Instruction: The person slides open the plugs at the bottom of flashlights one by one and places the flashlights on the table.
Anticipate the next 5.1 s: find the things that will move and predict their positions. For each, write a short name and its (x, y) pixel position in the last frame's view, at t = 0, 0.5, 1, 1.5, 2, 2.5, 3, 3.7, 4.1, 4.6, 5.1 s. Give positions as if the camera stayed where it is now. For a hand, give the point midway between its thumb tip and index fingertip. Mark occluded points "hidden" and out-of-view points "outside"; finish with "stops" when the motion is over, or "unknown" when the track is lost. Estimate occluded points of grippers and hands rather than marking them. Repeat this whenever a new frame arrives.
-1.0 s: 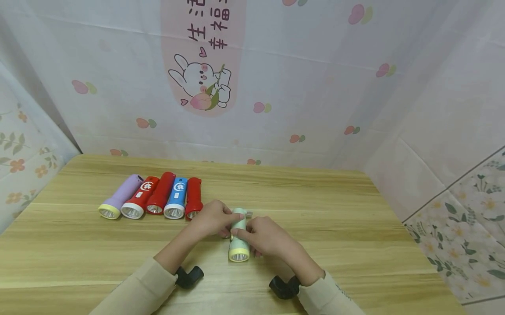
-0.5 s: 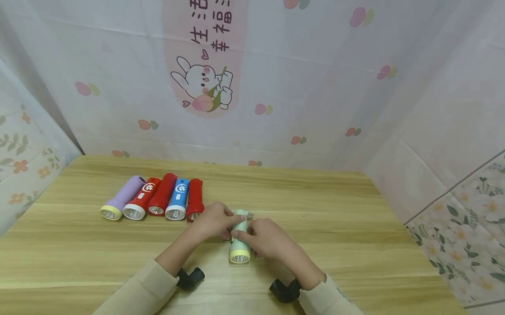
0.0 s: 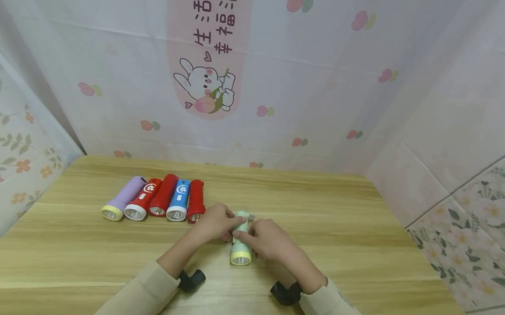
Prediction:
plain red flashlight: (196, 200) (196, 200) (196, 200) (196, 200) (196, 200) (200, 213) (204, 210) (205, 208) (206, 207) (215, 199) (223, 201)
left hand: (242, 222) (242, 219) (237, 209) (218, 188) (209, 184) (204, 185) (204, 188) (205, 191) (206, 190) (215, 181) (223, 172)
right hand: (244, 243) (249, 238) (247, 221) (229, 212) (216, 213) (205, 209) (204, 213) (199, 216) (200, 216) (207, 203) (213, 198)

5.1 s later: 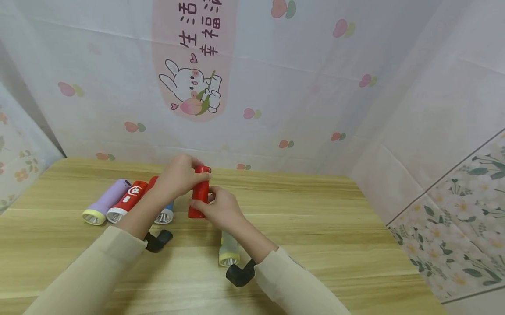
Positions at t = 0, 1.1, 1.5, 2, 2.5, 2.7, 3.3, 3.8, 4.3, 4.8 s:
plain red flashlight: (200, 192) (226, 197) (233, 201) (237, 202) (239, 203) (237, 204) (233, 206) (235, 202) stops
left hand: (209, 173) (235, 172) (241, 176) (242, 180) (239, 173) (234, 174) stops
right hand: (199, 199) (219, 204) (226, 207) (228, 209) (230, 211) (229, 211) (225, 216) (229, 212) stops

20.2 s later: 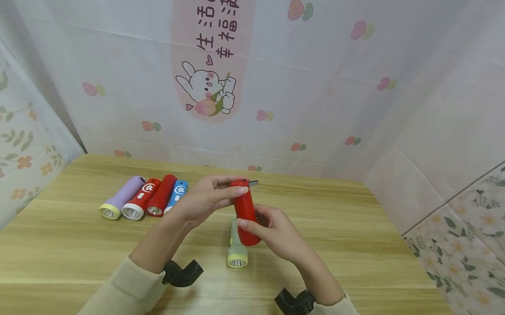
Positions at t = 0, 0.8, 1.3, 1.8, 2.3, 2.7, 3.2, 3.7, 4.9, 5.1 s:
plain red flashlight: (245, 213) (254, 218) (261, 227) (264, 231) (263, 237) (263, 238) (262, 242) (258, 242) (250, 250) (250, 250)
left hand: (248, 186) (261, 192) (269, 205) (268, 216) (266, 220) (268, 224) (268, 226) (266, 225) (261, 224) (260, 225)
right hand: (241, 219) (252, 223) (259, 233) (263, 240) (265, 246) (264, 248) (265, 249) (260, 249) (253, 250) (254, 249)

